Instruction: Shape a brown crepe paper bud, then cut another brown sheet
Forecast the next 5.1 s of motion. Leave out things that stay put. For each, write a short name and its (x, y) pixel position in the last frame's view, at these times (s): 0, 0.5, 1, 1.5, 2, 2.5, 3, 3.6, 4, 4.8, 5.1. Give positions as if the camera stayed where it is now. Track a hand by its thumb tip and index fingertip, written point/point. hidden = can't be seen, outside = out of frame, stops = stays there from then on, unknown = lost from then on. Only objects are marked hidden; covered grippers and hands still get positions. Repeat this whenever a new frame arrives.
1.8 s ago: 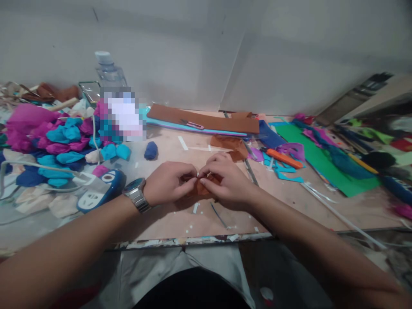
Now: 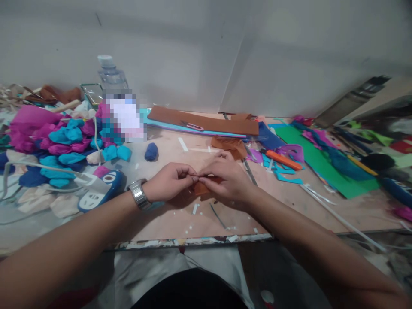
left hand: (201, 178)/(197, 184) (201, 176)/(197, 182) (199, 177)/(198, 181) (196, 175)/(197, 177) (193, 169)/(191, 176) (198, 173)/(195, 179) (198, 175)/(198, 177) (197, 173)/(195, 175) (199, 169)/(190, 183) (199, 172)/(196, 173) (199, 171)/(198, 172)

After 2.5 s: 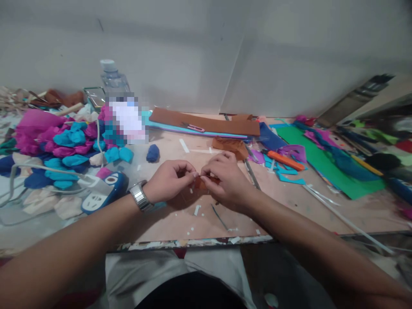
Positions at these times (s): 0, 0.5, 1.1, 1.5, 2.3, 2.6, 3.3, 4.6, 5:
left hand: (199, 174)/(196, 180) (199, 176)/(199, 178) (198, 174)/(196, 176) (200, 170)/(191, 184) (200, 173)/(197, 174) stops

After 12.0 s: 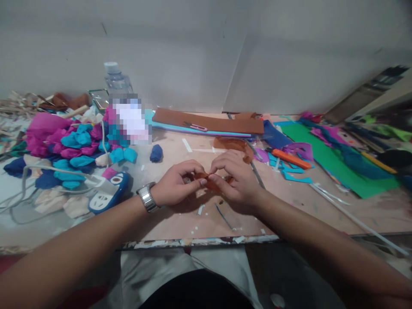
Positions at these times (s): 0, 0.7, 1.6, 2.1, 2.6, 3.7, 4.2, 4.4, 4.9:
small brown crepe paper piece: (209, 181) (209, 178) (206, 173) (194, 168) (198, 168) stops
left hand: (208, 181)/(204, 182) (203, 179)/(203, 181) (202, 173)/(199, 174) (192, 161)/(192, 159) (198, 166)/(196, 166) (197, 163)/(192, 164) (196, 164)/(193, 165) (195, 164)/(195, 164) (197, 163)/(195, 158)
right hand: (210, 176)/(212, 176) (214, 170)/(216, 172) (208, 166)/(211, 169) (193, 165)/(195, 166) (197, 167)/(198, 167) (195, 167)/(200, 166) (194, 167)/(198, 166) (194, 167)/(198, 165) (198, 163)/(200, 164)

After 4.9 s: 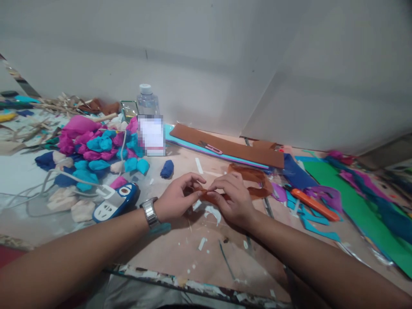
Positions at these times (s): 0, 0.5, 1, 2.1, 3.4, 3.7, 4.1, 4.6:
left hand: (207, 190)/(206, 183) (207, 198)/(207, 197) (201, 194)/(206, 192) (196, 203)/(202, 202) (208, 194)/(208, 198) stops
right hand: (209, 191)/(210, 192) (208, 191)/(210, 191) (207, 192)/(209, 192) (208, 193)/(211, 193) (205, 199)/(210, 196) (207, 202)/(209, 197) (205, 200)/(208, 196) (206, 198)/(211, 196)

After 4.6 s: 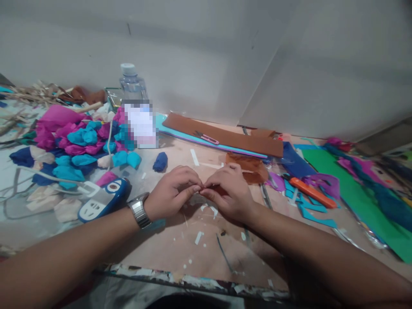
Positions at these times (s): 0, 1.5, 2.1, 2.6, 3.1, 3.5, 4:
small brown crepe paper piece: (202, 191) (208, 197) (205, 196) (204, 192) (203, 194) stops
left hand: (201, 187)/(203, 190) (206, 199)/(202, 198) (204, 194)/(204, 194) (197, 190)/(204, 188) (202, 187)/(202, 192) (203, 186)/(202, 196) (213, 205)/(205, 201)

